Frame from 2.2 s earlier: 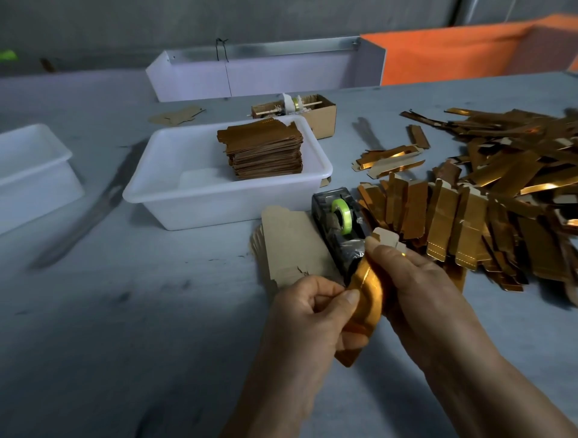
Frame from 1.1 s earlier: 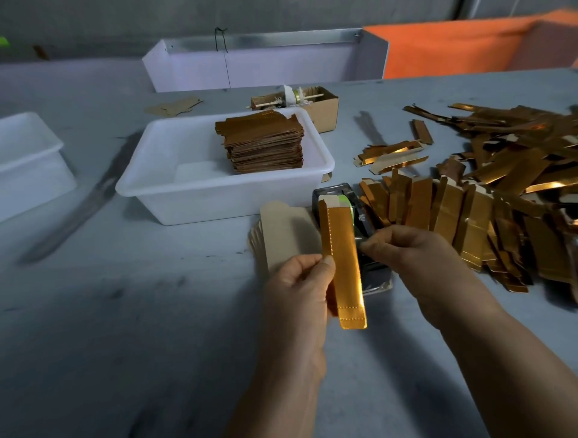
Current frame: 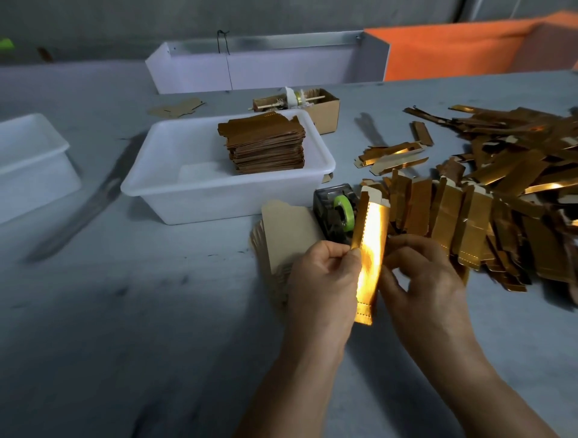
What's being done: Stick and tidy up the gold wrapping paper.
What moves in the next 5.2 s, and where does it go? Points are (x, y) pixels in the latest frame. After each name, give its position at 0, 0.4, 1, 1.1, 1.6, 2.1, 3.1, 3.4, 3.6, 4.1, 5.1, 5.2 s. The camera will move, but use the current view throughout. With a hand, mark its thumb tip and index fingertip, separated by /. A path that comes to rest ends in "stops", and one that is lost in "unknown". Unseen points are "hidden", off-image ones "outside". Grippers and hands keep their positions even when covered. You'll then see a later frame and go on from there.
gold foil cardstock box blank: (370, 256) (372, 254) (378, 262) (379, 266) (381, 264) (383, 253) (385, 271) (385, 269) (384, 277) (444, 221) hidden hidden
gold foil cardstock box blank: (289, 233) (289, 233) (289, 233) (289, 233) (289, 233) (289, 233) (289, 233) (289, 233) (289, 233) (298, 239) (336, 236) (352, 241)
left hand: (357, 244)/(363, 247) (360, 244)/(362, 249) (366, 259)/(372, 254) (367, 262)/(373, 254) (377, 252)/(387, 263) (371, 259)/(381, 268) (361, 262)/(340, 255) (362, 265)/(374, 272) (362, 262)/(370, 288) (293, 242)/(272, 254) (293, 255)/(306, 266) (312, 263)/(322, 273)
right hand: (373, 267)/(374, 266) (405, 265)/(400, 273) (397, 262)/(368, 253) (396, 263)/(365, 232) (372, 262)/(391, 229) (369, 261)/(392, 226) (381, 277)/(368, 256) (377, 281)/(368, 262) (384, 280)/(374, 259) (456, 184)/(470, 169) (379, 243)/(382, 219) (372, 245)/(373, 233)

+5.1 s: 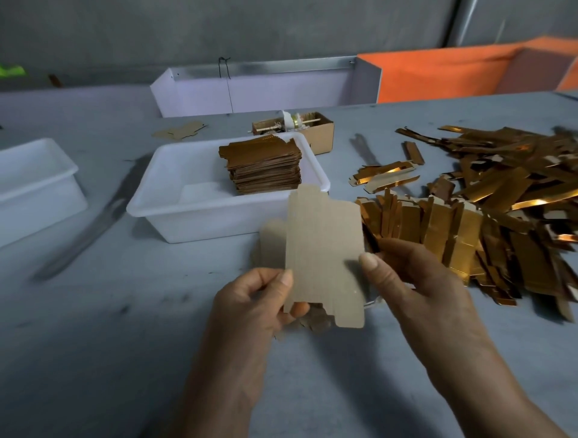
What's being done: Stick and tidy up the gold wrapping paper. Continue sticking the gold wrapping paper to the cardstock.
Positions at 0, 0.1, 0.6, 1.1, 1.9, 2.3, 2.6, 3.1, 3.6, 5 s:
gold foil cardstock box blank: (325, 256) (339, 260) (329, 290) (325, 293) (333, 302) (354, 318) (351, 313) (364, 285) (364, 308) (352, 278)
left hand: (290, 272)/(302, 283) (307, 280)/(317, 290) (339, 289)/(325, 266) (336, 288)/(321, 267) (337, 280)/(347, 289) (353, 295)/(352, 297) (341, 285)/(335, 292) (345, 328)/(341, 305) (354, 300)/(356, 305) (340, 275)/(347, 280)
right hand: (368, 261)/(372, 238) (362, 263)/(363, 251) (358, 299)/(349, 291) (345, 299)/(345, 292) (349, 301)/(350, 281) (354, 286)/(336, 275) (353, 282)/(341, 267) (355, 269)/(343, 260) (360, 249)/(355, 262) (365, 254)/(355, 263)

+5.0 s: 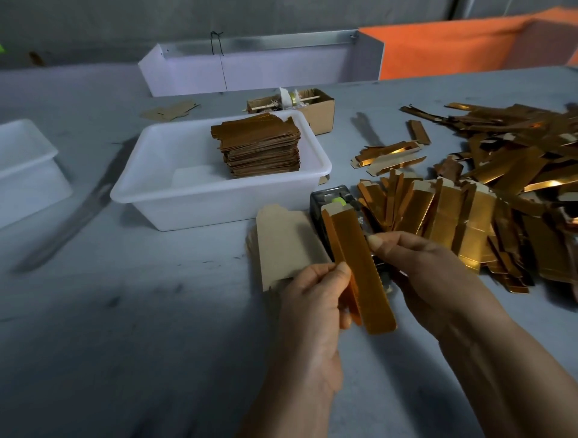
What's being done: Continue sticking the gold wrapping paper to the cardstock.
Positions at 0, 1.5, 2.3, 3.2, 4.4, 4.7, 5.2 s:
gold foil cardstock box blank: (358, 268) (371, 258) (373, 275) (382, 264) (369, 284) (399, 238) (414, 214)
left hand: (343, 264)/(351, 270) (358, 250)/(362, 254) (367, 270)/(379, 266) (371, 267)/(383, 275) (348, 288)/(362, 291) (283, 256)/(281, 265) (274, 257)/(265, 271)
right hand: (371, 241)/(359, 251) (411, 260)/(406, 266) (369, 272)/(383, 235) (373, 275)/(388, 235) (373, 295)/(354, 276) (398, 227)/(392, 215) (425, 205)/(443, 177)

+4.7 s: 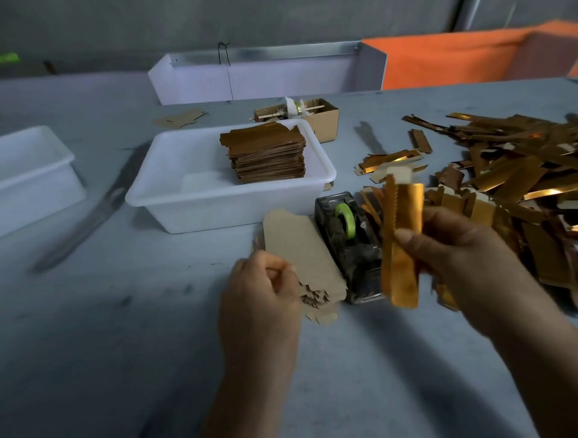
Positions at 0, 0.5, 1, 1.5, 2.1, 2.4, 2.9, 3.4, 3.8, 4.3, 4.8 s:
gold foil cardstock box blank: (402, 240) (414, 216) stops
gold foil cardstock box blank: (299, 247) (295, 247) (272, 221) (337, 261) (348, 278) (349, 282) (336, 284) (371, 328) (370, 311) (372, 279) (389, 307)
left hand: (291, 258)/(289, 267) (281, 260)/(272, 273) (256, 237)/(250, 250) (345, 274)/(333, 256) (360, 288)/(339, 260) (360, 287)/(349, 270) (361, 275)/(359, 277) (367, 300)/(367, 289) (353, 288)/(343, 280) (349, 313)/(342, 287) (369, 304)/(368, 300)
right hand: (401, 232)/(396, 220) (427, 211)/(445, 185) (412, 228)/(412, 205) (369, 282)/(350, 264) (376, 294)/(360, 283) (356, 290)/(369, 273) (368, 293)/(345, 270) (375, 291)/(350, 285) (380, 282)/(358, 276) (370, 275)/(351, 275) (388, 264)/(364, 281)

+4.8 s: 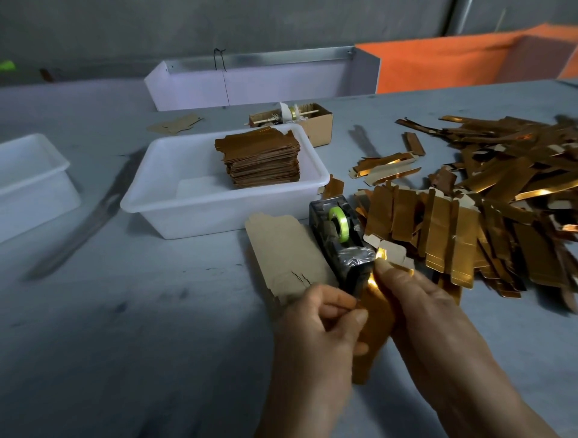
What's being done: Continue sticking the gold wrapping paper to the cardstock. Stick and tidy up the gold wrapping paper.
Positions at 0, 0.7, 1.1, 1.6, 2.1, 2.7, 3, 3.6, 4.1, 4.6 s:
gold foil cardstock box blank: (377, 309) (314, 283) (330, 285) (342, 278) (354, 276) (366, 269) (363, 271) (362, 280) (363, 283) (367, 269)
left hand: (362, 306)/(361, 302) (304, 273)/(315, 274) (320, 274)/(329, 277) (334, 275)/(337, 271) (341, 259)/(348, 260) (354, 253)/(359, 253) (352, 257)/(358, 258) (353, 273)/(359, 268) (360, 269)/(370, 277) (356, 268)/(374, 277)
right hand: (379, 267)/(357, 283) (354, 249)/(359, 261) (353, 252)/(357, 261) (370, 251)/(364, 263) (365, 271)/(369, 283) (370, 278)/(369, 279) (406, 262)/(400, 264) (377, 282)/(355, 246) (356, 276)/(374, 255) (353, 273)/(376, 236)

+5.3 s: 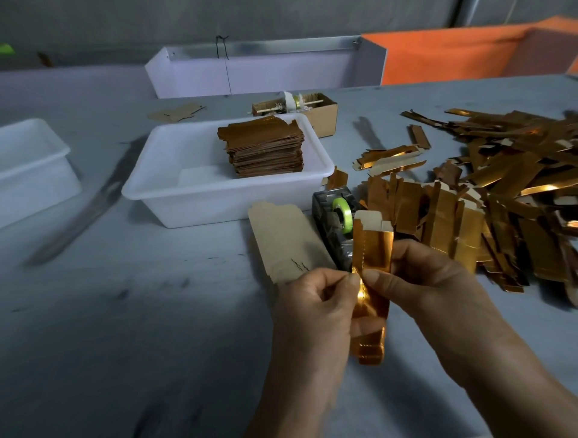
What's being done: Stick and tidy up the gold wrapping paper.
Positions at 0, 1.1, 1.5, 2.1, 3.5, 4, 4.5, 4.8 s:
gold foil cardstock box blank: (371, 286) (439, 223) (447, 236) stops
gold foil cardstock box blank: (288, 240) (275, 238) (298, 218) (327, 262) (359, 300) (351, 270) (348, 248) (351, 251)
left hand: (355, 270)/(363, 273) (263, 255)/(267, 261) (289, 252)/(300, 266) (347, 270)/(331, 243) (350, 271)/(338, 267) (333, 263)/(331, 266) (335, 335)/(321, 274) (350, 301)/(337, 258)
right hand: (366, 273)/(361, 267) (429, 214)/(434, 196) (397, 228)/(375, 218) (366, 288)/(353, 280) (351, 283)/(334, 267) (341, 254)/(333, 236) (322, 241)/(322, 242) (330, 242)/(324, 239)

